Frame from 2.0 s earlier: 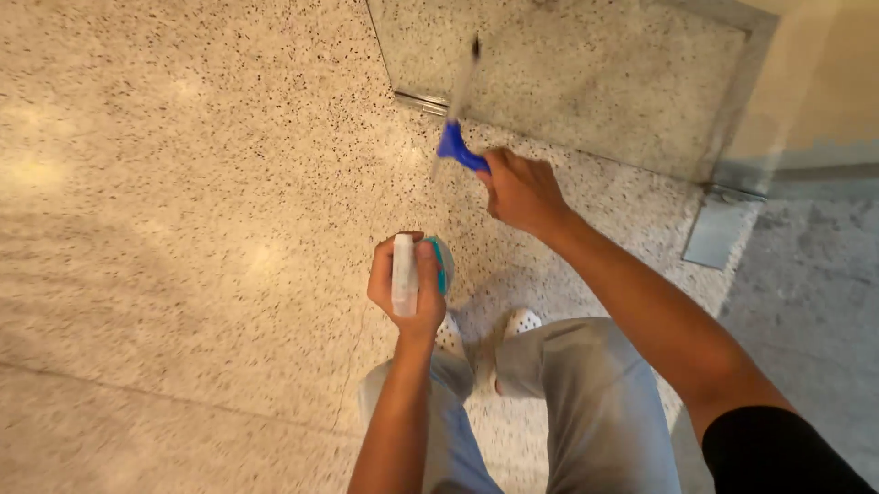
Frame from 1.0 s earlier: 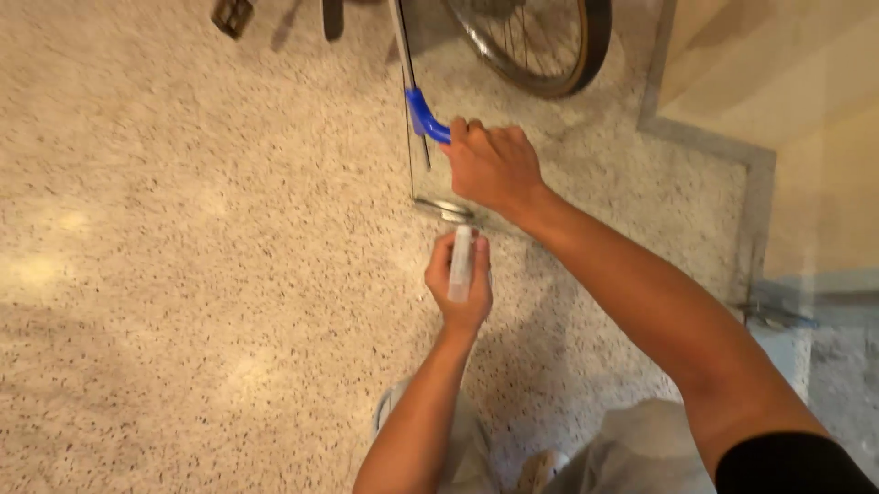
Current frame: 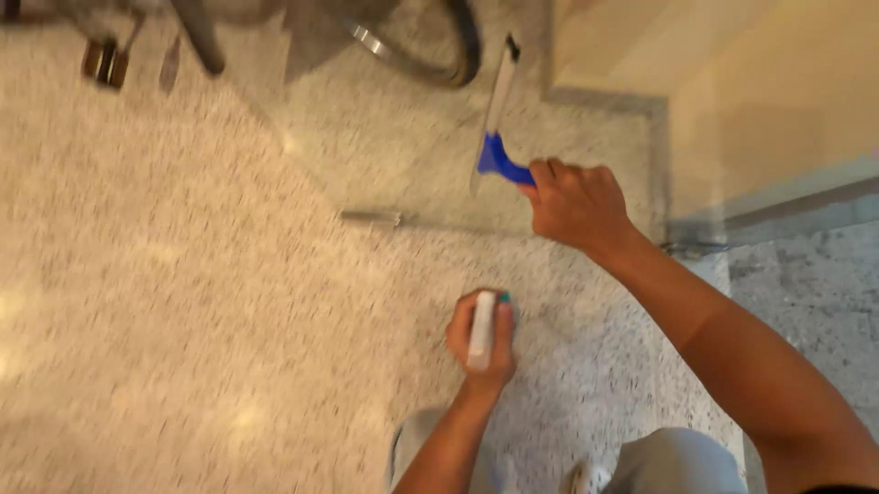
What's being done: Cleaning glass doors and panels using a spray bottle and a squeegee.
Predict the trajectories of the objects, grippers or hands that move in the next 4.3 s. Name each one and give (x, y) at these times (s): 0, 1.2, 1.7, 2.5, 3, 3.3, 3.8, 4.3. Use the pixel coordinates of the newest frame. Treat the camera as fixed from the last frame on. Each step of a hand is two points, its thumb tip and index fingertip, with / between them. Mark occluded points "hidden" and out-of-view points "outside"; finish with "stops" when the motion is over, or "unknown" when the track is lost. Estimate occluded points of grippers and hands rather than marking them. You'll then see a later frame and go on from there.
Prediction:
blue-handled squeegee: (493, 154) outside (845, 292) (478, 218) outside outside (333, 43) (374, 106)
spray bottle of blue glass cleaner: (489, 322) (828, 287) (714, 296) (377, 290) (261, 328) (237, 384) (307, 320) (317, 311)
left hand: (503, 296)/(496, 286) (867, 260)/(852, 256) (741, 276)/(732, 272) (367, 243)/(366, 241) (214, 320)/(221, 312) (181, 376)/(190, 365) (263, 306)/(267, 297) (282, 295)/(286, 285)
right hand: (524, 188)/(542, 179) outside (856, 320)/(866, 326) (504, 242)/(507, 230) (319, 93)/(311, 90) outside outside/(319, 38) (367, 147)/(369, 148)

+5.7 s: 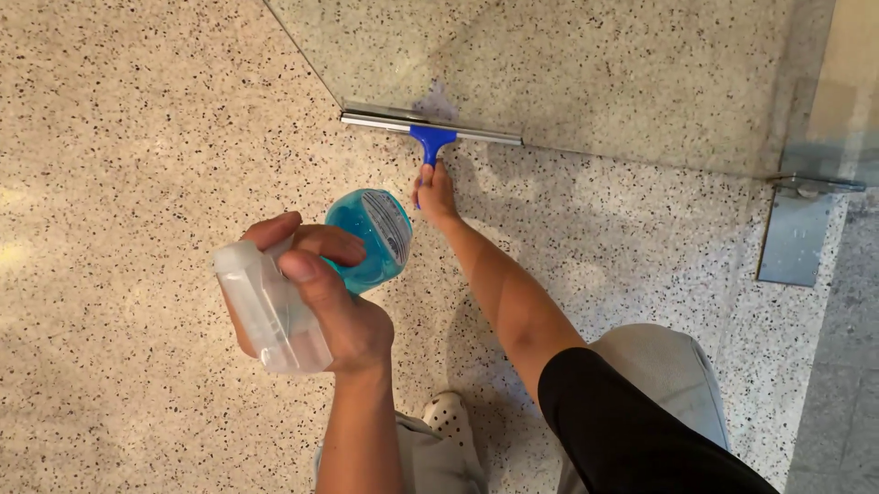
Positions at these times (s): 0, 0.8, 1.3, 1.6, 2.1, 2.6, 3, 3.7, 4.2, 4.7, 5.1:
blue-handled squeegee: (433, 139) (431, 177) (442, 113) (534, 119) (782, 170) outside outside outside hidden hidden hidden
spray bottle of blue glass cleaner: (343, 255) (392, 219) (498, 201) (754, 209) outside outside outside hidden hidden hidden hidden
left hand: (293, 252)/(292, 231) (388, 198)/(362, 171) (503, 186)/(468, 163) (785, 219)/(728, 184) outside outside outside unknown
right hand: (424, 162)/(419, 173) (453, 202)/(457, 188) (475, 154)/(487, 139) (561, 161)/(576, 147) (795, 203)/(812, 196) outside outside outside unknown

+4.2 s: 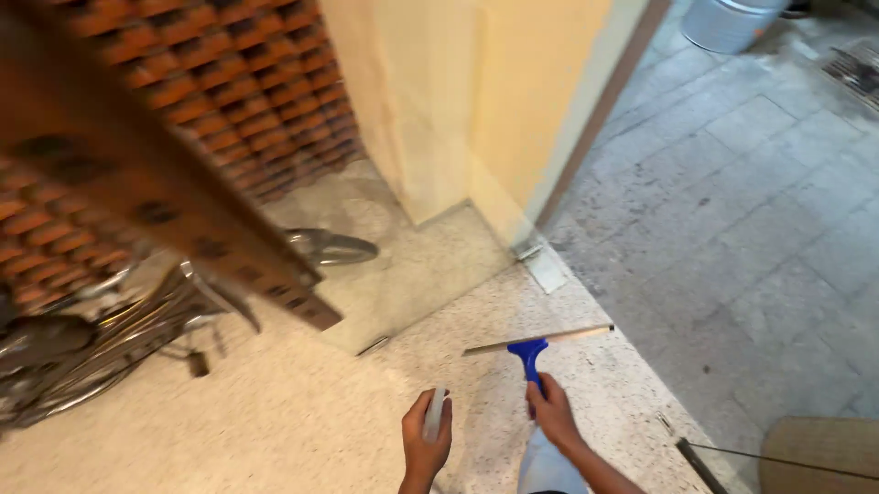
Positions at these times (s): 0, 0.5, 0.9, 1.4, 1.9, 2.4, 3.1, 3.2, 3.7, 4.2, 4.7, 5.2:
blue-handled squeegee: (527, 351) (351, 402) (232, 431) (115, 427) outside (252, 419) (500, 493) outside (490, 473) outside outside outside
spray bottle of blue glass cleaner: (435, 414) outside outside outside outside outside outside outside outside outside outside outside
glass door with long wooden handle: (357, 178) (357, 178) (357, 178) (384, 238) (390, 246) (577, 388) (614, 302) (576, 302) (676, 364) (722, 247) stops
left hand: (449, 399)/(446, 394) (335, 470)/(329, 462) outside/(246, 485) outside/(134, 488) outside (273, 493)/(264, 486) outside outside outside outside outside outside
right hand: (528, 383)/(525, 384) (356, 440)/(347, 442) (274, 464)/(274, 464) (240, 285)/(290, 264) (272, 305)/(295, 283) outside/(548, 484) outside outside outside outside outside outside

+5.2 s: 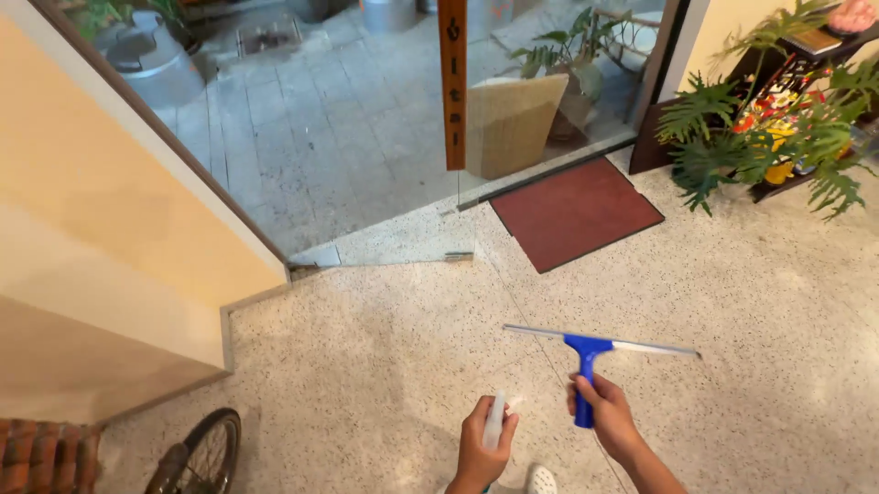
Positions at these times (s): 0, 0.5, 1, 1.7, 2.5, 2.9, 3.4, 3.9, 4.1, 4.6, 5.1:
blue-handled squeegee: (588, 347) (605, 370) (760, 355) outside (805, 168) (726, 157) (661, 123) (610, 65) (600, 75) (590, 79) (603, 69)
spray bottle of blue glass cleaner: (493, 427) (474, 422) (640, 353) (878, 242) (750, 200) (675, 170) (625, 114) (589, 71) (572, 18) outside outside
left hand: (514, 414)/(504, 411) (488, 382)/(482, 383) (671, 357)/(648, 359) outside (753, 186)/(737, 182) (682, 157)/(668, 155) (632, 103)/(616, 101) (591, 58)/(580, 57) (575, 1)/(566, 4) outside outside
right hand: (581, 379)/(568, 378) (587, 397)/(581, 399) (740, 379)/(732, 383) outside (804, 187)/(813, 195) (726, 174)/(731, 180) (660, 139)/(665, 144) (611, 80)/(615, 85) (600, 91)/(605, 97) (584, 96)/(588, 102) (594, 86)/(597, 92)

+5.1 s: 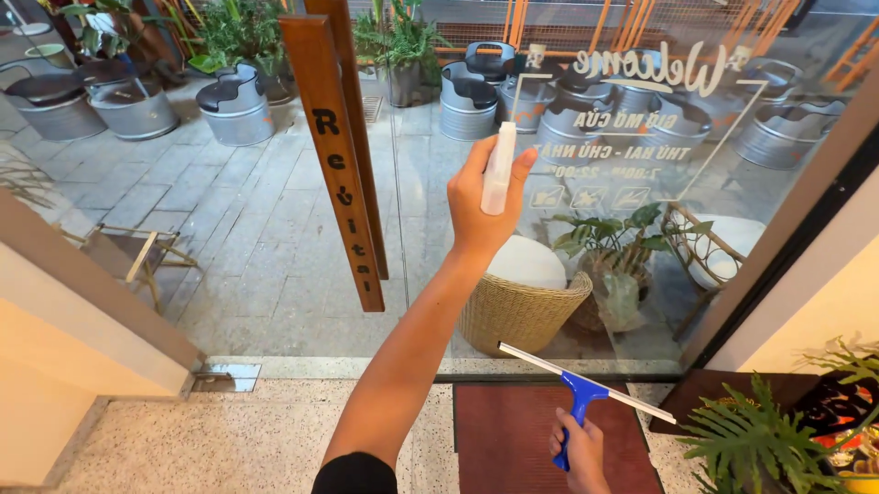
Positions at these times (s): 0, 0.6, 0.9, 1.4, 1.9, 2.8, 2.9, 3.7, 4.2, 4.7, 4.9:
blue-handled squeegee: (584, 391) (574, 384) (516, 355) (505, 368) (488, 337) (354, 489) outside outside outside outside outside
spray bottle of blue glass cleaner: (497, 174) (467, 325) (461, 371) (451, 385) (437, 363) outside outside outside outside outside outside
glass door with long wooden handle: (233, 192) (233, 192) (233, 192) (233, 192) (227, 231) outside outside outside outside outside outside
left hand: (530, 152)/(507, 141) (474, 320)/(449, 271) (472, 346)/(439, 305) (411, 298)/(382, 281) (374, 236)/(347, 229) outside outside outside outside outside outside
right hand: (560, 411)/(562, 425) (541, 397)/(539, 387) (475, 379)/(494, 385) (464, 386)/(482, 396) (452, 361)/(471, 366) outside outside outside outside outside outside

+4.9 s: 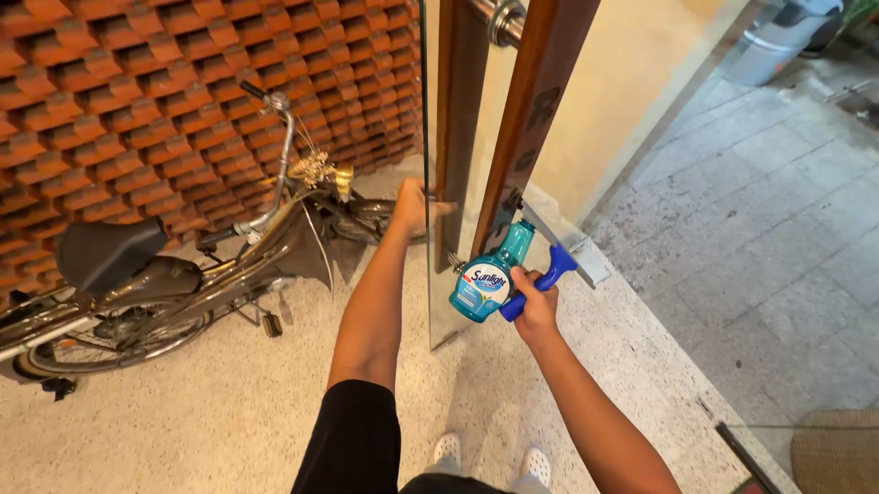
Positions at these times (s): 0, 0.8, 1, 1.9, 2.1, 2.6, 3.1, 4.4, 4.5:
blue-handled squeegee: (560, 261) (526, 238) (540, 261) outside outside outside outside outside outside
spray bottle of blue glass cleaner: (492, 276) (463, 253) (476, 276) outside outside outside outside outside outside
glass door with long wooden handle: (536, 158) (530, 109) (843, 274) stops
left hand: (454, 207)/(445, 199) (426, 170)/(416, 163) (421, 169)/(410, 159) outside outside outside outside outside outside
right hand: (515, 271)/(529, 287) (483, 248)/(497, 265) (496, 273)/(510, 288) outside outside outside outside outside outside

